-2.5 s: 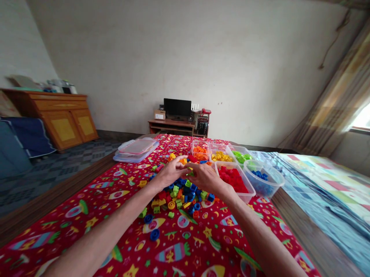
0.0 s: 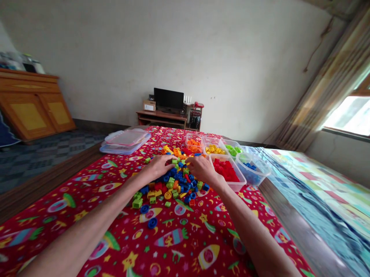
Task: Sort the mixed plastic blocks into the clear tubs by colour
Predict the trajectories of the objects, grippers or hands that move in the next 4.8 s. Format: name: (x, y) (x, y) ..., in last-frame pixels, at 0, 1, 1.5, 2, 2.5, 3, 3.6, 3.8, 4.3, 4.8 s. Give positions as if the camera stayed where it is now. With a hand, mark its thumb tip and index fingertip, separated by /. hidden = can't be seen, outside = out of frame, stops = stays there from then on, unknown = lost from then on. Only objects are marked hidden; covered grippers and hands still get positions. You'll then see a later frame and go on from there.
blue plastic blocks: hidden (183, 171) (181, 167) (183, 165) (182, 166) (223, 146) hidden hidden hidden hidden
left hand: (175, 165)/(178, 161) (173, 174)/(177, 169) (181, 164)/(179, 158) (171, 178)/(174, 176) (183, 167)/(180, 157) (167, 176)/(174, 170) (165, 183)/(171, 178) (165, 183)/(170, 179) (164, 179)/(168, 177) (161, 179)/(166, 181)
right hand: (191, 165)/(186, 165) (182, 173)/(182, 172) (179, 172)/(174, 164) (183, 170)/(180, 164) (179, 174)/(176, 167) (222, 148)/(220, 145) (244, 148)/(243, 146) (227, 147)/(224, 147) (196, 170)/(192, 172) (195, 182)/(186, 181)

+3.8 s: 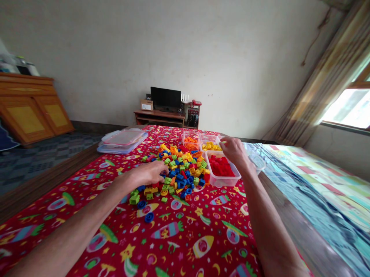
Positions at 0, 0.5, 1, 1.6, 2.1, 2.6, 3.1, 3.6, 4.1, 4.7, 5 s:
blue plastic blocks: hidden hidden hidden (178, 173) (186, 164) (191, 158) (246, 145) hidden hidden hidden hidden
left hand: (162, 179)/(167, 176) (160, 176)/(165, 174) (157, 176)/(163, 178) (172, 177)/(177, 174) (174, 169)/(174, 169) (180, 167)/(176, 167) (178, 170)/(177, 169) (177, 172)/(176, 170) (170, 165)/(169, 165) (162, 164)/(163, 163) (160, 165)/(163, 165)
right hand: (222, 143)/(219, 143) (191, 166)/(187, 168) (191, 178)/(182, 178) (182, 178)/(180, 175) (182, 169)/(181, 164) (189, 161)/(185, 156) (244, 148)/(242, 145) (222, 145)/(219, 145) (192, 165)/(186, 162) (158, 201)/(154, 199) (180, 176)/(177, 178)

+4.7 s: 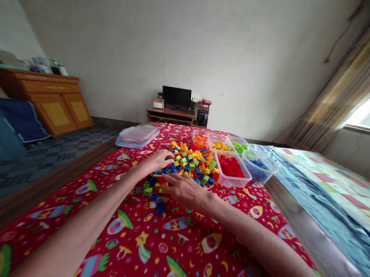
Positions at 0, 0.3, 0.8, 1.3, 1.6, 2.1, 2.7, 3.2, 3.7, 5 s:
green plastic blocks: hidden hidden hidden hidden (189, 162) (197, 160) (192, 163) (222, 143) hidden hidden
left hand: (173, 160)/(173, 159) (171, 161)/(174, 161) (170, 166)/(173, 169) (175, 173)/(177, 172) (184, 162)/(183, 165) (182, 172)/(182, 171) (188, 161)/(184, 166) (176, 154)/(178, 158) (175, 154)/(177, 158) (177, 169)/(179, 173)
right hand: (169, 194)/(165, 193) (190, 173)/(186, 174) (186, 175)/(185, 179) (187, 172)/(186, 173) (189, 167)/(188, 164) (195, 164)/(195, 160) (191, 167)/(190, 162) (219, 144)/(219, 142) (229, 133)/(228, 133) (198, 163)/(198, 167)

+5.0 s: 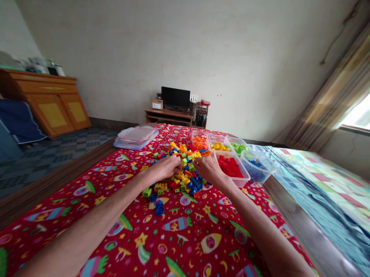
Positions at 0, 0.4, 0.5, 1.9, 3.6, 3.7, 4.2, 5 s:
left hand: (176, 169)/(179, 173) (181, 163)/(182, 166) (181, 162)/(182, 166) (182, 164)/(181, 165) (178, 165)/(179, 170) stops
right hand: (197, 163)/(198, 168) (185, 172)/(188, 172) (186, 171)/(188, 172) (188, 162)/(187, 161) (230, 140)/(228, 141) (229, 142)/(226, 142) (224, 146)/(223, 144) (229, 132)/(227, 135)

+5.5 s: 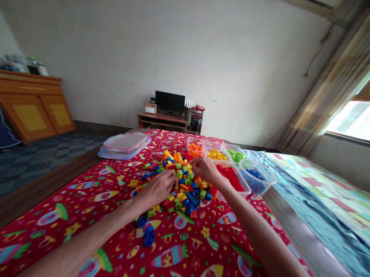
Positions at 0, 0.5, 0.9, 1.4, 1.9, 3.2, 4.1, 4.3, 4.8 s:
green plastic blocks: hidden hidden (183, 172) (184, 170) (186, 170) (194, 160) hidden hidden hidden
left hand: (172, 182)/(176, 187) (167, 174)/(176, 168) (171, 174)/(174, 169) (172, 170)/(173, 169) (168, 178)/(167, 177) (173, 173)/(175, 167) (168, 173)/(171, 175) (166, 172)/(169, 174) (143, 161)/(147, 157)
right hand: (193, 165)/(191, 167) (183, 174)/(179, 174) (185, 179)/(181, 169) (182, 175)/(179, 167) (185, 175)/(183, 167) (190, 164)/(189, 162) (230, 143)/(229, 143) (220, 149)/(217, 149) outside

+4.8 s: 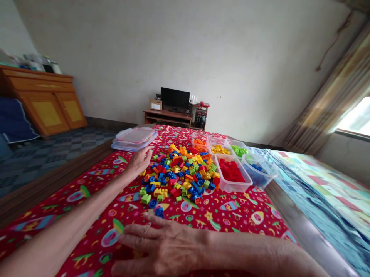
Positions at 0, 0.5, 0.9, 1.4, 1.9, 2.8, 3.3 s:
pile of mixed plastic blocks: (178, 176) (181, 169) (180, 174) (187, 174) stops
left hand: (152, 152)/(155, 149) (159, 156)/(163, 155) (167, 154)/(169, 152) (173, 158)/(176, 151) (176, 165)/(174, 162) (169, 165)/(169, 164) (185, 166)/(185, 162)
right hand: outside/(122, 263) (160, 189)/(160, 187) (190, 163)/(185, 160) (201, 159)/(197, 161) (192, 166)/(189, 167) (190, 167)/(183, 166) (178, 173)/(175, 164)

